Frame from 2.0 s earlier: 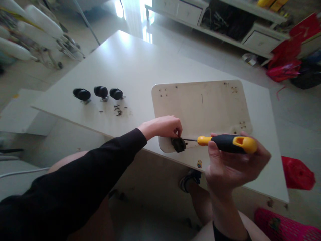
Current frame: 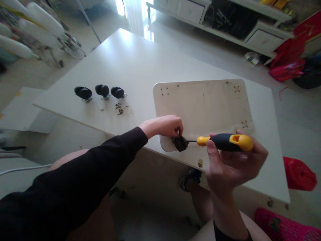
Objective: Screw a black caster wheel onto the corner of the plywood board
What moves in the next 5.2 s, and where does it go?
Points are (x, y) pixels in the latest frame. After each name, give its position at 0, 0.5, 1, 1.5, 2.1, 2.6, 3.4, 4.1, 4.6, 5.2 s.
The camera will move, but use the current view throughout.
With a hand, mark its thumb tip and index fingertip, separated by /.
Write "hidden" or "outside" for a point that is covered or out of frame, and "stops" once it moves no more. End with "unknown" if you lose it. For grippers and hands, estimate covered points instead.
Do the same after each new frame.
yellow and black screwdriver: (220, 141) (219, 141) (219, 141) (223, 138) (223, 133) (233, 138) (237, 137) (225, 141) (228, 142) (227, 143)
black caster wheel: (181, 143) (181, 143) (181, 143) (181, 143) (181, 143) (181, 144) (173, 137) (176, 135) stops
left hand: (175, 135)/(180, 138) (175, 135)/(180, 139) (181, 134)/(181, 136) (154, 103)/(153, 103) (133, 107)/(134, 106) (184, 156)/(191, 143) (170, 143)/(180, 134) (171, 134)/(181, 129) (173, 141)/(187, 134) (173, 142)/(185, 136)
right hand: (200, 144)/(240, 135) (200, 144)/(238, 135) (200, 143)/(239, 134) (204, 138)/(240, 131) (207, 133)/(241, 127) (217, 137)/(249, 132) (222, 134)/(249, 127) (209, 144)/(235, 135) (213, 142)/(238, 135) (213, 145)/(240, 135)

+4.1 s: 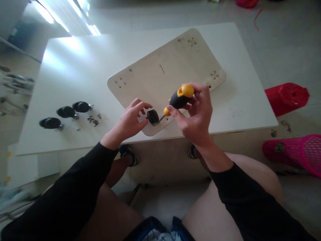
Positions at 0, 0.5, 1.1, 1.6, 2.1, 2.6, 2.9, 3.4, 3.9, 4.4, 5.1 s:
yellow and black screwdriver: (177, 100) (183, 100) (178, 101) (170, 106) (166, 111) (168, 108) (165, 111) (159, 113) (166, 106) (164, 108) (161, 106)
left hand: (145, 119)/(152, 109) (148, 124)/(157, 111) (151, 125)/(158, 115) (152, 125)/(160, 113) (165, 120)/(166, 119) (153, 123)/(158, 115) (155, 123)/(160, 116) (163, 122)/(166, 120) (166, 121)/(165, 118) (166, 120)/(163, 119) (166, 120)/(162, 117)
right hand: (167, 110)/(181, 90) (171, 106)/(187, 88) (167, 110)/(185, 87) (162, 118)/(172, 91) (163, 122)/(169, 95) (165, 117)/(174, 92) (166, 121)/(168, 94) (167, 127)/(167, 97) (157, 117)/(174, 82) (154, 120)/(168, 88) (152, 121)/(166, 89)

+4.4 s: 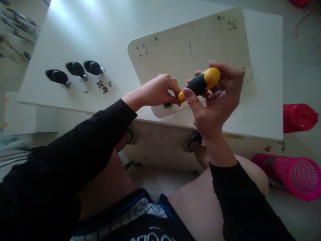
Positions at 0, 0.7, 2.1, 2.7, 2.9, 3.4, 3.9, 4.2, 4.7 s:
yellow and black screwdriver: (197, 85) (193, 82) (201, 86) (204, 85) (204, 85) (207, 80) (203, 80) (205, 78) (214, 77)
left hand: (182, 104)/(178, 103) (182, 104)/(178, 100) (182, 104)/(179, 102) (183, 106)/(181, 102) (182, 104)/(182, 102) (185, 105)/(182, 101) (184, 106)/(181, 101) (179, 110)/(182, 104) (174, 105)/(175, 107)
right hand: (183, 94)/(209, 63) (179, 96)/(204, 64) (187, 92)/(217, 51) unknown

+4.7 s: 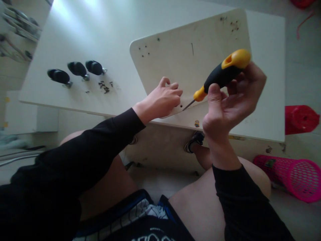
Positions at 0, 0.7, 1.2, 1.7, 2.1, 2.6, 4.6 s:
yellow and black screwdriver: (217, 79) (215, 78) (212, 80) (212, 78) (213, 82) (213, 90) (225, 124)
left hand: (175, 105)/(176, 108) (175, 104)/(177, 106) (175, 104)/(177, 106) (169, 80)/(169, 80) (101, 79)/(100, 80) (102, 79)/(103, 78) (136, 116)/(142, 111)
right hand: (211, 89)/(237, 59) (208, 88)/(234, 58) (206, 89)/(229, 61) (203, 84)/(228, 60) (205, 86)/(232, 69) (208, 92)/(230, 77) (221, 124)/(230, 112)

